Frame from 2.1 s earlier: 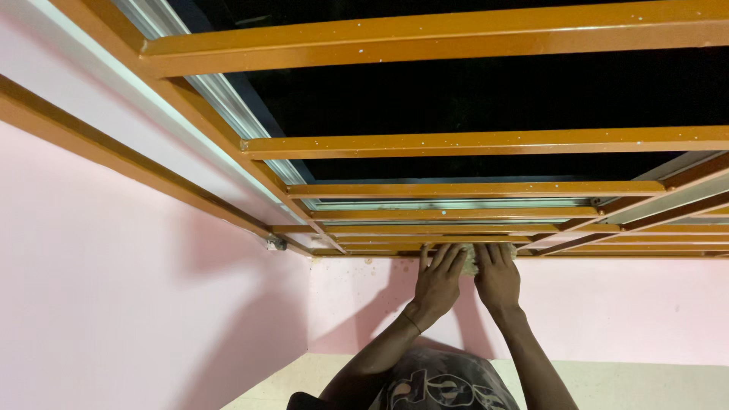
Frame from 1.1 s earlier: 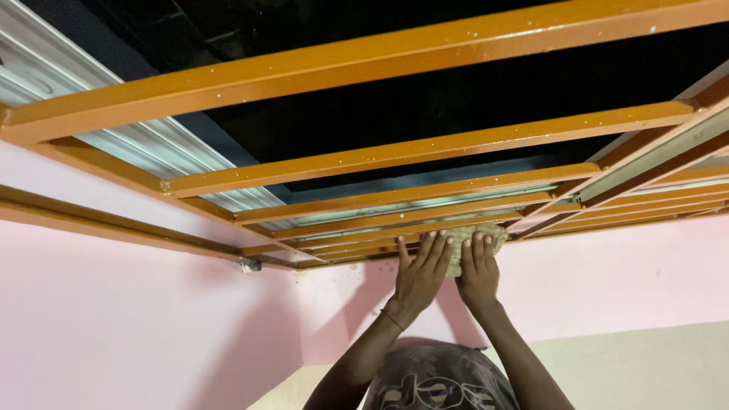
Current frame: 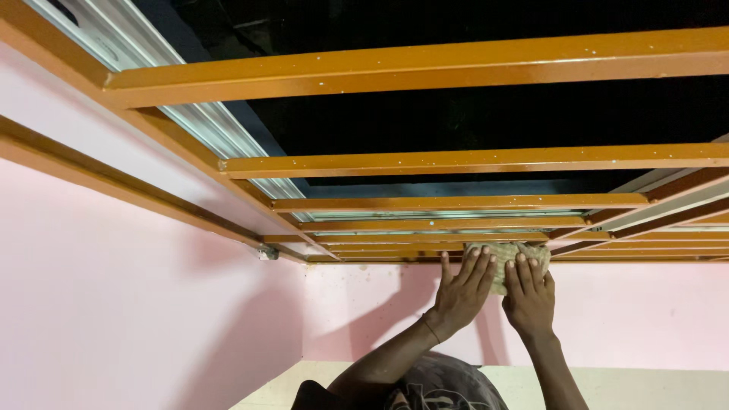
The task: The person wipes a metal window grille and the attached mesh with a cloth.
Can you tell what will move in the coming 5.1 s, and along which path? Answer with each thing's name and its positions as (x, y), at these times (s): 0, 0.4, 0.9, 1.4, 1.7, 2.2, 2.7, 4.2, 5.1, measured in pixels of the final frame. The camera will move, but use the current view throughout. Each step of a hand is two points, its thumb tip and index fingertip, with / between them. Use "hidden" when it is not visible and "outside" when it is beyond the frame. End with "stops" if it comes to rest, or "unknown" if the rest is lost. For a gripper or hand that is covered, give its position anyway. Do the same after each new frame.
beige checked cloth: (506, 264) (406, 266) (422, 260) (466, 264) (372, 261) (413, 268) (491, 259) (425, 254) (515, 248)
left hand: (485, 284)/(490, 258) (383, 280)/(388, 253) (409, 275)/(413, 244) (442, 281)/(449, 253) (359, 284)/(355, 249) (391, 294)/(396, 261) (469, 274)/(478, 254) (396, 267)/(405, 241) (494, 259)/(500, 230)
right hand: (515, 284)/(510, 263) (420, 283)/(410, 255) (441, 276)/(431, 246) (479, 278)/(475, 247) (392, 278)/(376, 245) (430, 284)/(417, 262) (494, 272)/(502, 254) (448, 266)/(439, 237) (533, 271)/(526, 237)

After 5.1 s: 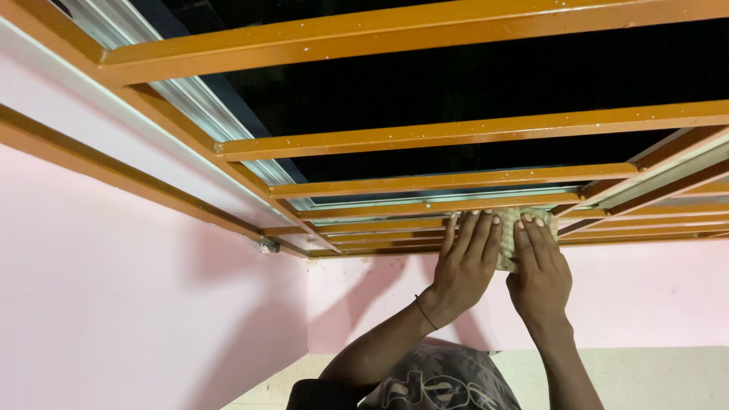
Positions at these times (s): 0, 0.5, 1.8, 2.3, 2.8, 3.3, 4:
beige checked cloth: (508, 236) (541, 224) (549, 224) (416, 234) (387, 225) (541, 220) (369, 198)
left hand: (488, 248)/(493, 218) (517, 248)/(523, 233) (532, 241)/(537, 209) (390, 250)/(396, 225) (368, 253)/(366, 208) (513, 238)/(520, 207) (345, 220)/(326, 195)
right hand: (527, 257)/(519, 224) (534, 233)/(558, 220) (548, 231)/(566, 211) (433, 235)/(430, 210) (413, 243)/(400, 207) (544, 234)/(554, 202) (381, 213)/(375, 195)

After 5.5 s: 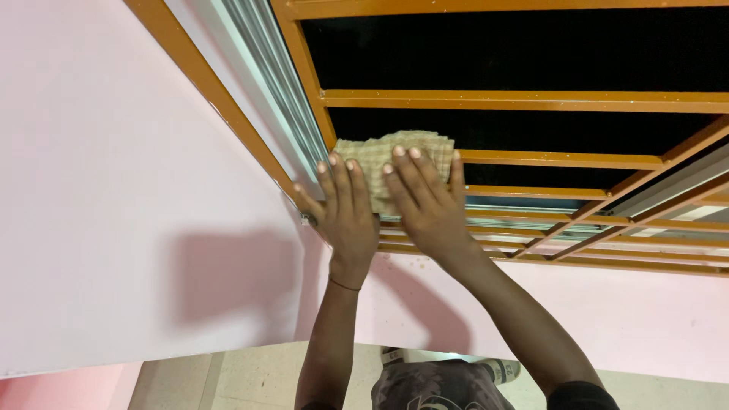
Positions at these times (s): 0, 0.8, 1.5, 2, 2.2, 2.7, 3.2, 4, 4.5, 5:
beige checked cloth: (390, 170) (589, 198) (419, 207) (463, 202) (551, 208) (543, 219) (436, 219) (467, 214) (537, 221) (451, 212)
left hand: (358, 192)/(353, 162) (550, 219)/(559, 186) (389, 223)/(392, 197) (439, 215)/(436, 191) (534, 232)/(522, 194) (500, 234)/(509, 209) (413, 227)/(417, 202) (461, 235)/(461, 203) (523, 244)/(533, 217) (443, 231)/(444, 202)
right hand: (405, 192)/(391, 168) (595, 225)/(590, 194) (424, 218)/(423, 200) (465, 218)/(468, 200) (561, 221)/(548, 203) (543, 242)/(547, 212) (456, 228)/(451, 200) (478, 236)/(474, 209) (535, 245)/(539, 219) (456, 232)/(454, 201)

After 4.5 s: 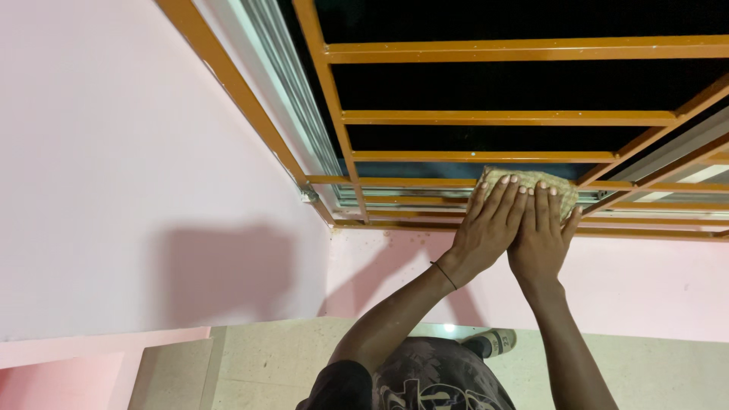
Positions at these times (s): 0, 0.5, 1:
beige checked cloth: (525, 195) (439, 184) (395, 187)
left hand: (510, 218)/(521, 190) (431, 204)/(432, 174) (392, 205)/(385, 176)
right hand: (521, 219)/(527, 192) (444, 205)/(443, 173) (402, 211)/(397, 179)

